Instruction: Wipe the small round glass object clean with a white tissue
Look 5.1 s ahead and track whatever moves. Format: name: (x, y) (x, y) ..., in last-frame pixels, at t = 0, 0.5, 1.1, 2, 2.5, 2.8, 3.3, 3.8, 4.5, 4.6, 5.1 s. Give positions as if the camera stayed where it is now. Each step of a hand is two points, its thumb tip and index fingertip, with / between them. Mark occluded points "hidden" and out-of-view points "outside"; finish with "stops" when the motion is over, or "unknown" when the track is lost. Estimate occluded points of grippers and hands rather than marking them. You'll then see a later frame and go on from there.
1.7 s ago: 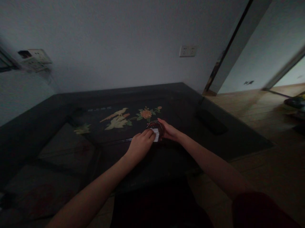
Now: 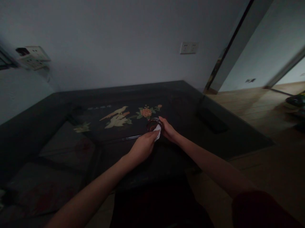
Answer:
left hand: (153, 141)/(161, 135) (154, 140)/(161, 136) (150, 138)/(156, 134) (150, 137)/(155, 133) (150, 137)/(157, 132) (151, 138)/(158, 132) (148, 138)/(157, 133) (153, 140)/(161, 132) (151, 140)/(161, 134) (152, 140)/(162, 134) (149, 138)/(156, 137)

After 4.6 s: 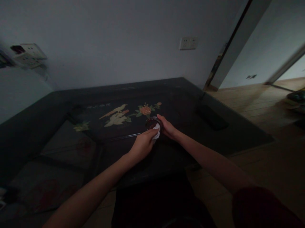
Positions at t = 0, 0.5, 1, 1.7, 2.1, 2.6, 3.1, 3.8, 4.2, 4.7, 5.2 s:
left hand: (152, 138)/(162, 131) (148, 136)/(156, 134) (150, 138)/(158, 132) (149, 136)/(155, 132) (150, 139)/(158, 132) (152, 139)/(161, 132) (148, 135)/(154, 131) (149, 138)/(159, 131) (149, 135)/(155, 132) (153, 138)/(161, 129) (149, 135)/(155, 132)

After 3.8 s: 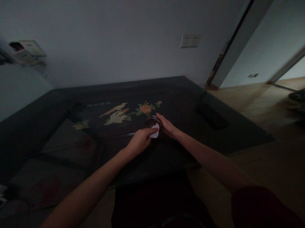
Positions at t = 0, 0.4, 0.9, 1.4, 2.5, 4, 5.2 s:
small round glass ashtray: (154, 126) (154, 125) (154, 126) (154, 125) (153, 119) (153, 124) (154, 125)
white tissue: (155, 130) (153, 129) (157, 134) (154, 129) (148, 126) (152, 127) (154, 128)
left hand: (149, 137)/(159, 130) (149, 134)/(155, 131) (153, 137)/(161, 127) (149, 134)/(155, 130) (152, 128)/(153, 126) (148, 132)/(153, 131) (150, 134)/(155, 131)
right hand: (155, 113)/(151, 122) (155, 113)/(151, 121) (156, 112)/(148, 119) (156, 113)/(150, 121) (154, 126)/(150, 112) (156, 112)/(146, 122) (156, 112)/(151, 126)

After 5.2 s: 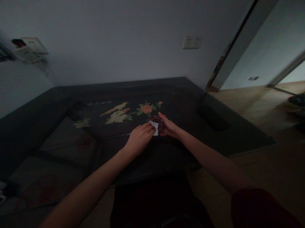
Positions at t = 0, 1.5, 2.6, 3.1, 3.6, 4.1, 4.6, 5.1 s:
left hand: (151, 134)/(156, 131) (157, 134)/(157, 127) (148, 128)/(154, 127) (147, 128)/(152, 125) (150, 129)/(150, 124) (153, 133)/(158, 129) (151, 134)/(158, 128) (151, 138)/(157, 131)
right hand: (158, 113)/(151, 126) (161, 110)/(153, 119) (160, 110)/(152, 121) (160, 111)/(150, 119) (159, 111)/(150, 119) (159, 110)/(151, 119) (160, 109)/(156, 123) (158, 111)/(153, 123)

